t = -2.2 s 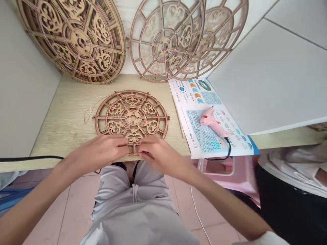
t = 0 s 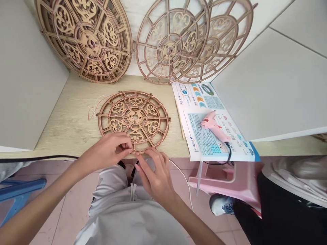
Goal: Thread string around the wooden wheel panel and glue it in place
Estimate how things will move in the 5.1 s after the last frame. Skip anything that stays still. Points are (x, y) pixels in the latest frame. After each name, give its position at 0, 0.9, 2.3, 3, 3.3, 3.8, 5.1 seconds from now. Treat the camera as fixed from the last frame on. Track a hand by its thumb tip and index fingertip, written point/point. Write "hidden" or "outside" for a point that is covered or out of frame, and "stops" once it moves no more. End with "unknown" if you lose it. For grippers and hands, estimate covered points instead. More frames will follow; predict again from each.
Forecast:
left hand: (132, 149)/(129, 153) (133, 150)/(130, 153) (124, 157)/(131, 154) (128, 159)/(133, 155) (128, 161)/(133, 155) (129, 151)/(130, 152) (128, 158)/(133, 153)
right hand: (141, 165)/(137, 155) (139, 165)/(137, 155) (141, 160)/(136, 154) (138, 150)/(138, 152) stops

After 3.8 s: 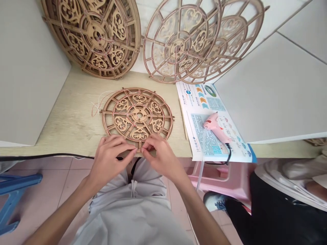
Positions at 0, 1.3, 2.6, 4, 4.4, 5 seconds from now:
left hand: (134, 149)/(135, 150) (133, 156)/(139, 151) (136, 150)/(137, 142) (136, 144)/(128, 144) (134, 145)/(131, 153) (139, 158)/(141, 160)
right hand: (144, 148)/(145, 154) (144, 147)/(145, 153) (174, 154)/(172, 144) (156, 156)/(163, 141) (155, 156)/(163, 140) (156, 156)/(167, 139)

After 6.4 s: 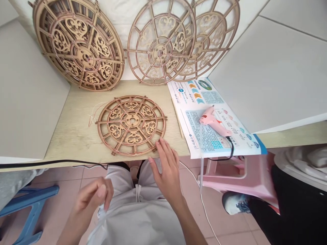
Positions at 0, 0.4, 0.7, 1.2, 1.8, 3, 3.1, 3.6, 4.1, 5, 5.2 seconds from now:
left hand: (107, 185)/(105, 201) (117, 190)/(121, 170) (131, 153)/(130, 151) (131, 154)/(130, 154) (131, 154)/(130, 156) (130, 152)/(128, 157) (129, 153)/(128, 157) (128, 153)/(129, 157) (131, 152)/(128, 156) stops
right hand: (152, 158)/(156, 142) (158, 156)/(155, 144) (144, 148)/(144, 150) (135, 157)/(137, 156) (138, 153)/(139, 157) (139, 153)/(139, 156) (140, 153)/(139, 156) (139, 152)/(139, 157) (143, 163)/(138, 157) stops

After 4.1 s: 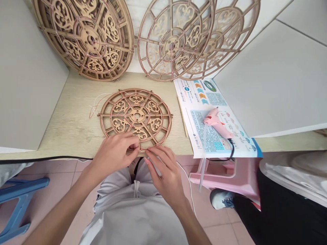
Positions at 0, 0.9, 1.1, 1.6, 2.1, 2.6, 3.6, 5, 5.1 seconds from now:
right hand: (149, 159)/(145, 153) (149, 158)/(143, 153) (149, 158)/(143, 153) (149, 158)/(142, 153) (149, 158)/(142, 153) (147, 161)/(142, 154) (148, 159)/(144, 154) (144, 150)/(149, 153) (143, 150)/(149, 153)

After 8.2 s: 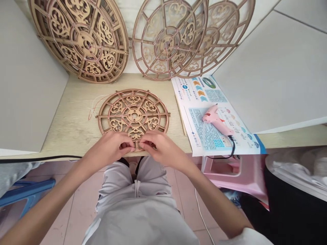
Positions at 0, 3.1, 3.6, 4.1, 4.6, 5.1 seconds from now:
pink hot glue gun: (216, 120) (156, 186) (192, 155) (230, 122) (211, 118) (205, 118)
right hand: (142, 143)/(143, 150) (148, 196)/(153, 180) unknown

